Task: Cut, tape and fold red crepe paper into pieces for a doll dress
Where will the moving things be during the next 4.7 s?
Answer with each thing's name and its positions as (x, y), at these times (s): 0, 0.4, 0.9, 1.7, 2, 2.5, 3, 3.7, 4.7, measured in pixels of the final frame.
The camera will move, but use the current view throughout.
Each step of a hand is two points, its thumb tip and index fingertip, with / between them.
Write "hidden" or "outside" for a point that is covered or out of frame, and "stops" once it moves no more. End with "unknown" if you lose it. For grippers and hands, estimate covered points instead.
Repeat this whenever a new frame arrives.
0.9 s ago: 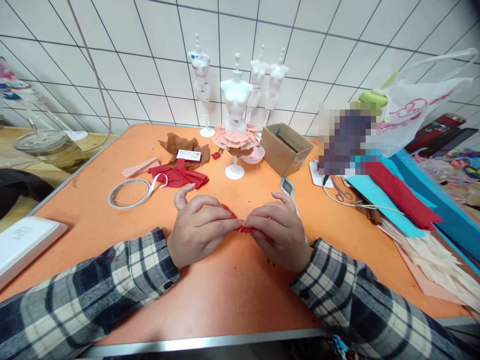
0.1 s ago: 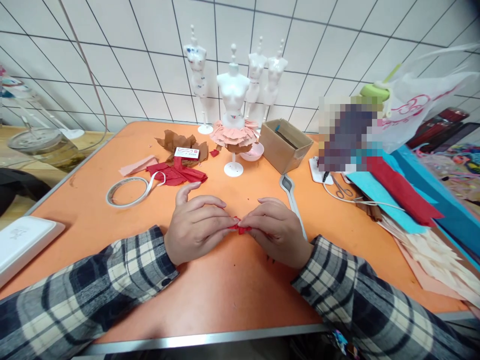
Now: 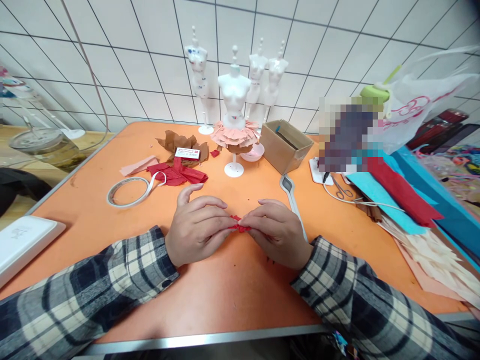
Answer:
pleated red crepe paper piece: (240, 227) (238, 226) (239, 232) (237, 234) (237, 238) (240, 238) (235, 243) (239, 238) (235, 232)
right hand: (247, 226)/(240, 228) (240, 229)/(238, 215) (243, 221)/(242, 222) (241, 223)/(242, 218) (239, 231)/(241, 212) (240, 224)/(240, 227) (242, 227)/(236, 228) (246, 223)/(240, 223) (245, 223)/(242, 221)

